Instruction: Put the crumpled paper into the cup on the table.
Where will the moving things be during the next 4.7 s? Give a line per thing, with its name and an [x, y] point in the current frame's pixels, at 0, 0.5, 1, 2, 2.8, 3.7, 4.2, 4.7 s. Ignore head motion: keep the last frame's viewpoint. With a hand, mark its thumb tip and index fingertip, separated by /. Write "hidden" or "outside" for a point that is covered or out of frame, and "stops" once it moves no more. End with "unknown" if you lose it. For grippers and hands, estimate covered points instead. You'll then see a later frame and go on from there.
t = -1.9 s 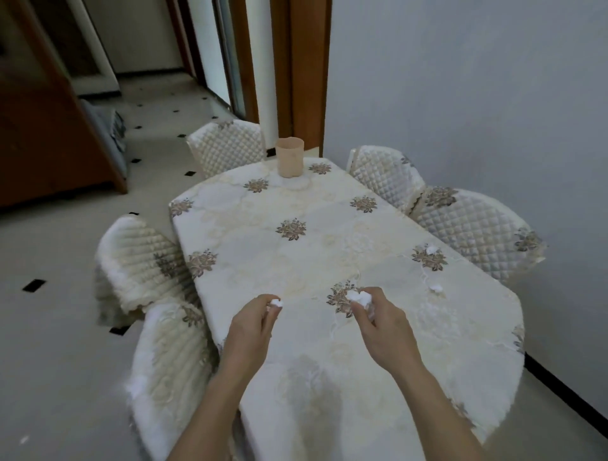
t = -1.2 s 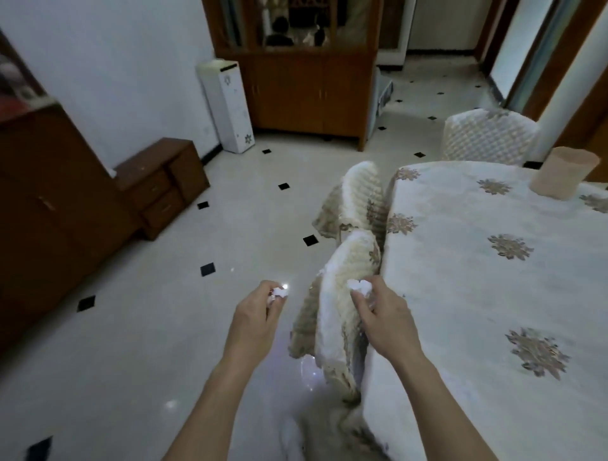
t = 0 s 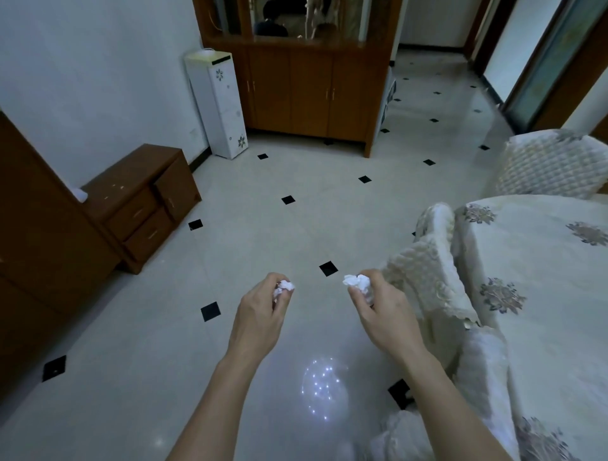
small crumpled white paper: [283, 288] [317, 186] [353, 135] [413, 84] [500, 75] [580, 70] outside outside
larger crumpled white paper: [357, 283] [367, 191] [394, 144] [440, 97] [526, 92] [598, 85] outside outside
left hand: [287, 288]/[290, 296] [319, 186]/[320, 190] [357, 136]/[357, 139] [414, 86]/[414, 87] [501, 75]/[499, 78] [582, 70]/[580, 72] outside outside
right hand: [352, 288]/[356, 285] [363, 193]/[366, 194] [391, 144]/[394, 146] [437, 96]/[439, 99] [523, 91]/[526, 93] [594, 84]/[597, 88] outside outside

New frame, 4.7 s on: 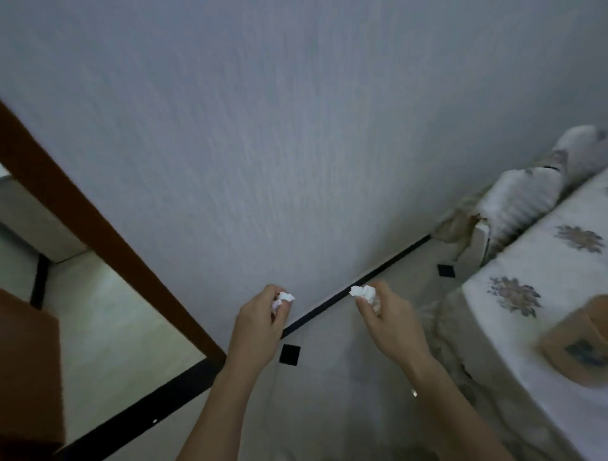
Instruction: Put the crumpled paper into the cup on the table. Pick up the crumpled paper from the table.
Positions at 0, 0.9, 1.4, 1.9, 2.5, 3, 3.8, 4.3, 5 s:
small crumpled white paper: [283, 299] [511, 217] [605, 264] outside hidden hidden hidden hidden hidden
larger crumpled white paper: [364, 294] [587, 287] outside outside hidden hidden hidden hidden hidden
left hand: [290, 300]/[289, 308] [512, 219]/[508, 223] [605, 265]/[600, 269] outside outside outside [455, 176]/[453, 163] [436, 157]/[432, 146] [472, 111]/[475, 104]
right hand: [359, 297]/[365, 299] [576, 283]/[586, 291] outside outside outside outside [494, 187]/[508, 177] [466, 166]/[476, 154] [488, 114]/[499, 108]

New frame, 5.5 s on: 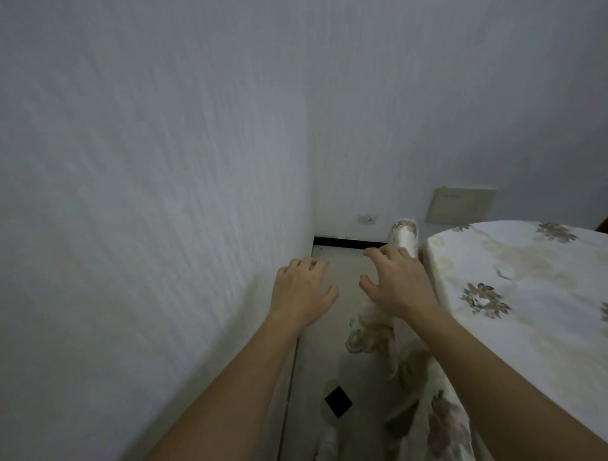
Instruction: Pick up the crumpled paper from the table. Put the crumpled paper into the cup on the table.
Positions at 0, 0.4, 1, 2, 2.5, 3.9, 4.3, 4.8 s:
small crumpled white paper: [504, 273] [504, 273] [504, 273] [504, 273] [504, 273] [531, 248] [561, 246] [507, 288]
small crumpled white paper: [482, 299] [482, 299] [482, 299] [482, 299] [482, 299] [539, 281] [555, 278] [449, 316]
left hand: [334, 285]/[324, 263] [353, 206]/[346, 194] [409, 165]/[409, 159] [488, 231]/[497, 238] [489, 263]/[507, 262] [533, 248]/[528, 251] [559, 245]/[555, 250] [500, 286]/[496, 291]
right hand: [362, 277]/[367, 254] [379, 211]/[384, 199] [417, 174]/[424, 168] [498, 282]/[515, 293] [474, 287]/[499, 307] [537, 274]/[542, 277] [555, 270]/[558, 276] [452, 306]/[459, 314]

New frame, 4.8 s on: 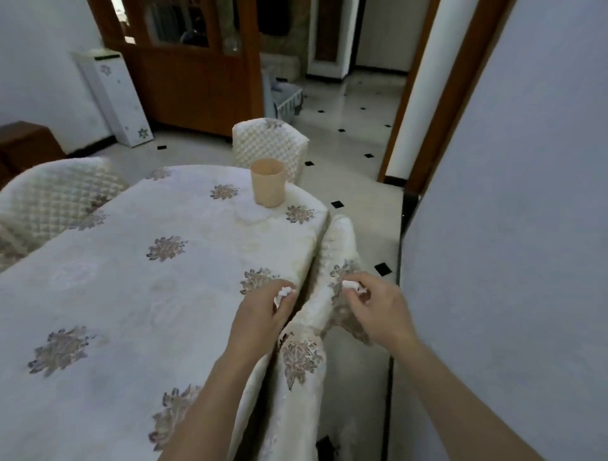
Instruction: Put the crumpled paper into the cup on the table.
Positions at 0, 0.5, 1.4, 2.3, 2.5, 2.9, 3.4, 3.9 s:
small crumpled white paper: [283, 295] [352, 231] [394, 167] [366, 119] [351, 115] [324, 113] [290, 138] [273, 155]
small crumpled white paper: [352, 286] [400, 240] [438, 166] [388, 120] [371, 112] [333, 103] [287, 120] [266, 138]
left hand: [293, 293]/[295, 295] [358, 229]/[358, 232] [400, 164]/[398, 167] [371, 115]/[368, 118] [356, 110]/[353, 114] [328, 107]/[325, 111] [293, 130]/[289, 135] [275, 147]/[270, 152]
right hand: [347, 290]/[344, 284] [396, 240]/[394, 240] [435, 165]/[433, 167] [388, 118]/[387, 121] [371, 111]/[370, 113] [334, 103]/[333, 106] [288, 121]/[286, 124] [269, 140]/[266, 141]

